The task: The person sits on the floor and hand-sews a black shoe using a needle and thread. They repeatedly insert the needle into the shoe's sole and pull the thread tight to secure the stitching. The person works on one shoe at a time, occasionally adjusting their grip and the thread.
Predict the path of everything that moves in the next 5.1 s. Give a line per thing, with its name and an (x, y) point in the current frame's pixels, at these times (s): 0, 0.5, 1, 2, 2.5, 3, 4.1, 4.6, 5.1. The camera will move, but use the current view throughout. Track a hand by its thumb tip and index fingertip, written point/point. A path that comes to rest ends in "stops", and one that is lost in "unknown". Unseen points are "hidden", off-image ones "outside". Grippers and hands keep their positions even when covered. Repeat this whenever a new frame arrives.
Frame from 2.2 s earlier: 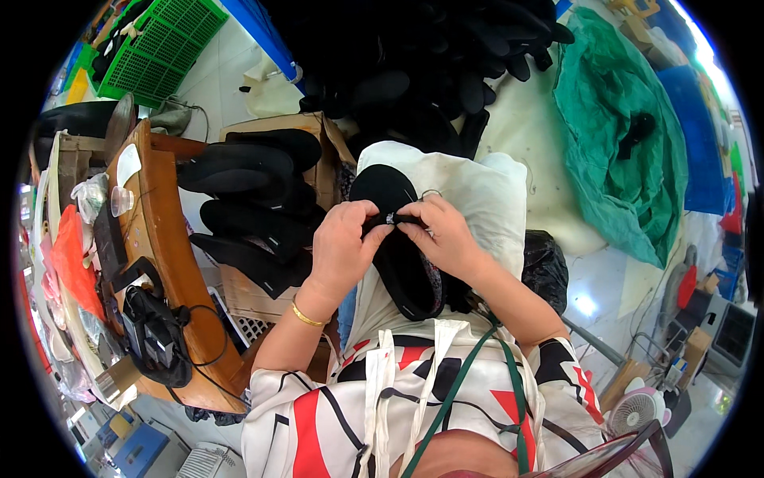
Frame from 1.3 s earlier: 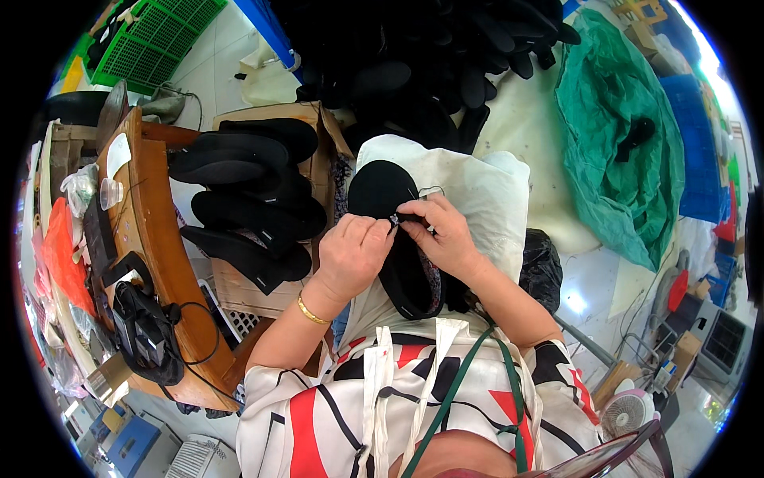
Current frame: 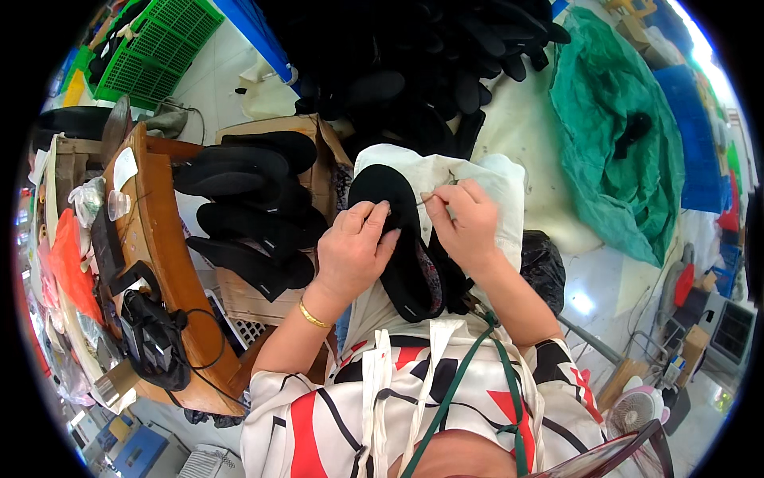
needle with black thread: (426, 197) (401, 235) (395, 278) (434, 270) (401, 223) (386, 222) stops
left hand: (389, 231)/(386, 207) (381, 224)/(378, 203) (387, 227)/(387, 213) (400, 215)/(380, 211) (381, 209)/(366, 207) (376, 209)/(373, 213) stops
right hand: (431, 199)/(440, 206) (422, 230)/(421, 252) (394, 282)/(402, 287) (442, 280)/(440, 268) (410, 238)/(405, 237) (395, 237)/(394, 240) (399, 232)/(400, 225) (399, 228)/(398, 224) (397, 221)/(403, 213)

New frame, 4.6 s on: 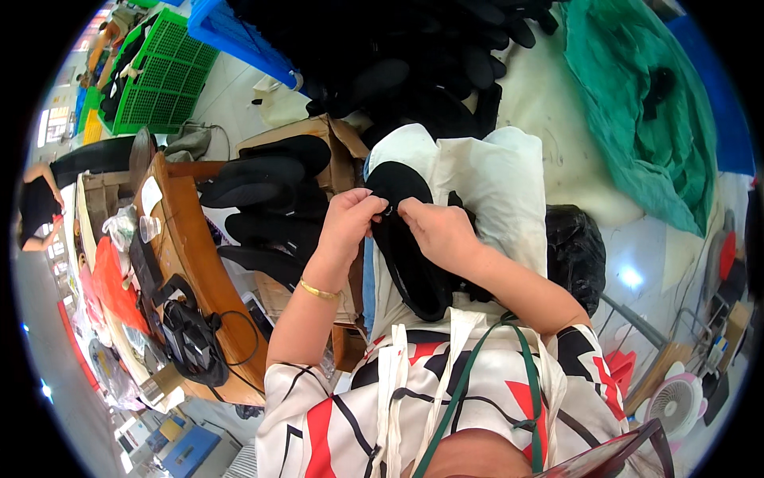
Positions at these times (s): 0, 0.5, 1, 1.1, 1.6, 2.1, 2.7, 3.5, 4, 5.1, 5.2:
black cloth shoe: (403, 241) (402, 242) (408, 248) (408, 242) (407, 240) (409, 241) (413, 252) (419, 250) (436, 293) (440, 288) (443, 285)
needle with black thread: (395, 209) (398, 208) (386, 193) (406, 158) (589, 124) (429, 185) (400, 178) (461, 222) (475, 269) (486, 288) (489, 296)
left hand: (384, 198)/(381, 208) (383, 198)/(383, 208) (389, 202)/(387, 208) (389, 201)/(386, 210) (388, 201)/(377, 209) (374, 226)/(376, 212) (394, 216)/(389, 194) (428, 209)/(446, 193) (449, 246)/(462, 233) (471, 259)/(459, 260) (469, 259)/(460, 261)
right hand: (409, 217)/(408, 213) (407, 210)/(411, 201) (391, 191)/(397, 193) (401, 151)/(403, 157) (609, 119)/(604, 117) (433, 196)/(438, 192) (409, 156)/(400, 178) (480, 216)/(470, 242) (484, 267)/(474, 284) (476, 301)/(486, 302) (482, 313)/(493, 313)

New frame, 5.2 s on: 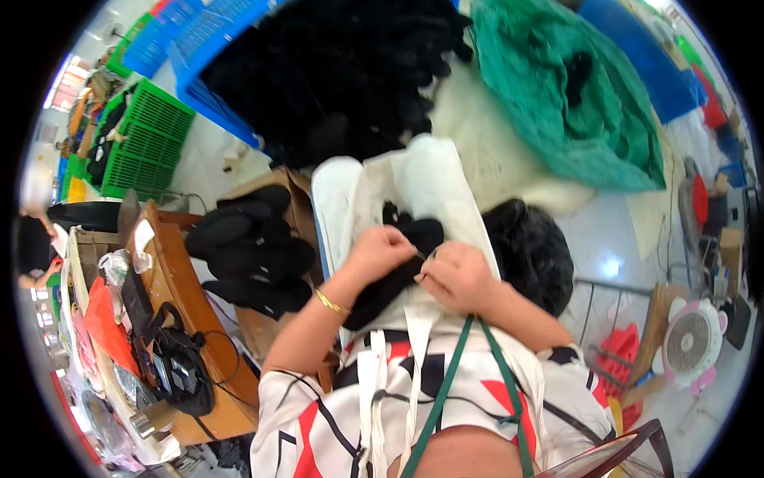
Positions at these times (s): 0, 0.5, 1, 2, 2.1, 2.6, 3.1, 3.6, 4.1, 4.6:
needle with black thread: (423, 258) (408, 247) (394, 238) (527, 215) (534, 219) (496, 215) (431, 241) (404, 241) (394, 237) (528, 196)
left hand: (411, 249)/(405, 254) (393, 247)/(388, 252) (393, 240)/(392, 247) (403, 238)/(399, 230) (403, 238)/(398, 230) (398, 232)/(392, 235) (404, 248)/(392, 253) (395, 248)/(394, 254) (396, 242)/(396, 247) (394, 251)/(393, 252)
right hand: (422, 276)/(431, 272) (423, 249)/(421, 247) (401, 237)/(404, 237) (530, 208)/(530, 212) (539, 211)/(538, 214) (501, 223)/(498, 214) (429, 266)/(436, 262) (417, 245)/(419, 242) (403, 238)/(403, 237) (536, 192)/(534, 195)

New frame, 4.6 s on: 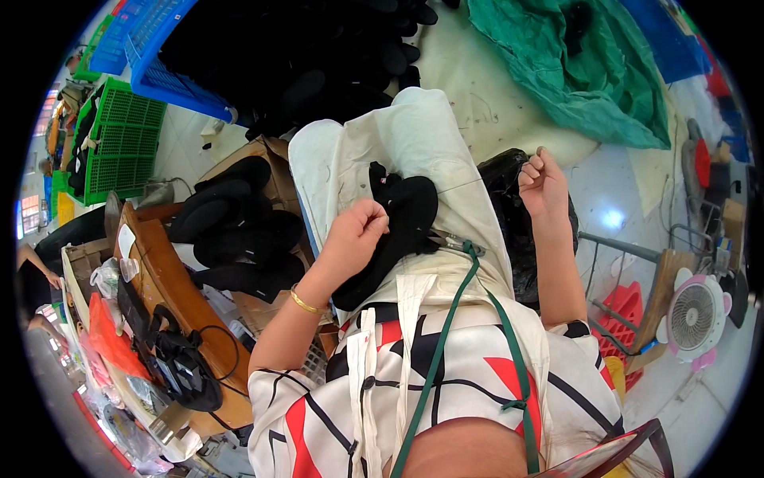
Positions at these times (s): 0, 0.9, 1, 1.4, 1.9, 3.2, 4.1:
black cloth shoe: (389, 241) (388, 242) (393, 238) (386, 238) (388, 238) (383, 243) (383, 202)
needle with black thread: (535, 153) (606, 137) (632, 128) (427, 192) (423, 190) (423, 190) (461, 159)
small thread snips on a green cord: (451, 241) (451, 241) (451, 241) (451, 241) (456, 242) (402, 218) (421, 240)
left hand: (386, 221)/(385, 221) (391, 203)/(386, 207) (397, 198)/(392, 201) (387, 193)/(385, 194) (386, 191)/(389, 193) (389, 193)/(390, 195) (382, 232)/(383, 225)
right hand: (543, 148)/(540, 151) (627, 127)/(617, 120) (657, 126)/(648, 115) (438, 208)/(434, 202) (462, 250)/(471, 240) (409, 226)/(420, 215) (473, 161)/(466, 158)

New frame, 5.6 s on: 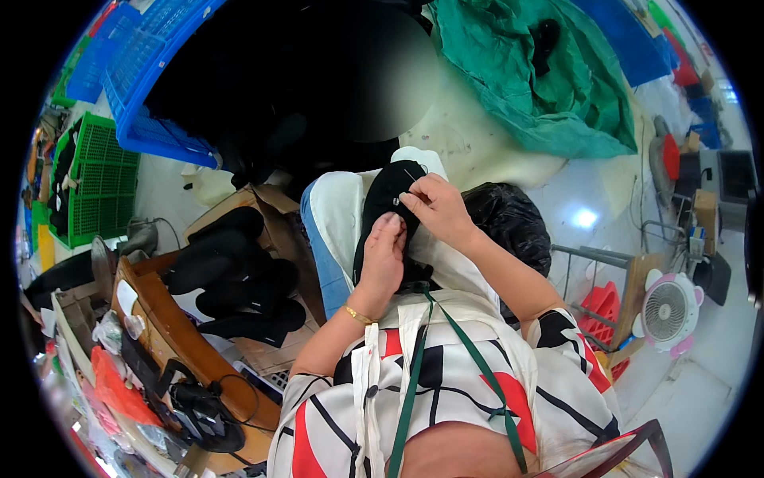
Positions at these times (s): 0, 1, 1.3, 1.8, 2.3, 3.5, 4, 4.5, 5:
black cloth shoe: (388, 209) (392, 221) (392, 221) (393, 224) (393, 229) (547, 47) stops
needle with black thread: (409, 176) (425, 186) (424, 192) (427, 195) (514, 182) (468, 214) (443, 235) (559, 190) (492, 200)
left hand: (393, 219)/(400, 215) (394, 206)/(396, 195) (393, 208)/(395, 198) (388, 208)/(387, 196) (368, 231)/(366, 203) (387, 238)/(385, 231) (440, 255)/(448, 242) (392, 227)/(393, 234) (401, 240)/(390, 235)
right hand: (404, 197)/(417, 199) (410, 207)/(422, 214) (407, 213)/(420, 220) (411, 217)/(422, 220) (521, 177)/(518, 183) (562, 124)/(545, 127) (447, 233)/(438, 245) (578, 187)/(574, 192) (494, 192)/(494, 196)

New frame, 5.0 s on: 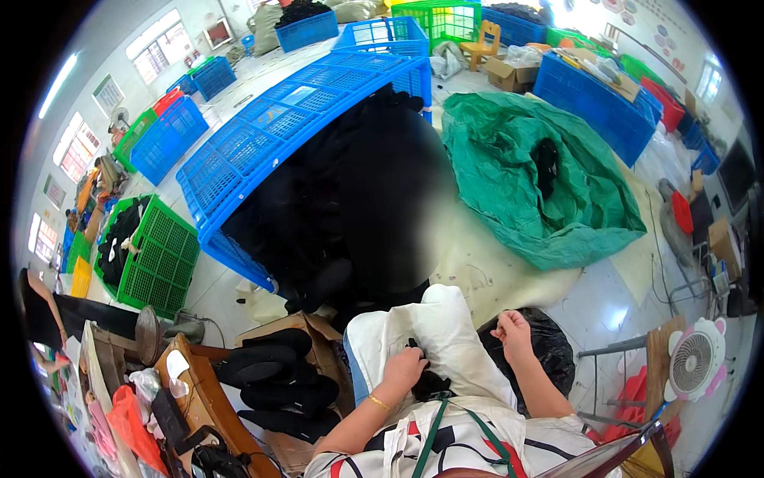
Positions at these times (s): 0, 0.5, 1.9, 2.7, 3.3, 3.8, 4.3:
needle with black thread: (499, 320) (469, 329) (424, 355) (424, 340) (427, 344) (422, 353) (421, 351)
left hand: (427, 362)/(418, 358) (423, 357)/(416, 356) (413, 363)/(415, 362) (406, 348)/(408, 348) (413, 359)/(412, 351) (416, 365)/(415, 358) (414, 366)/(415, 359)
right hand: (501, 314)/(502, 317) (466, 332)/(467, 333) (421, 361)/(423, 357) (428, 341)/(424, 343) (432, 339)/(427, 354) (423, 359)/(424, 356) (426, 355)/(426, 353)

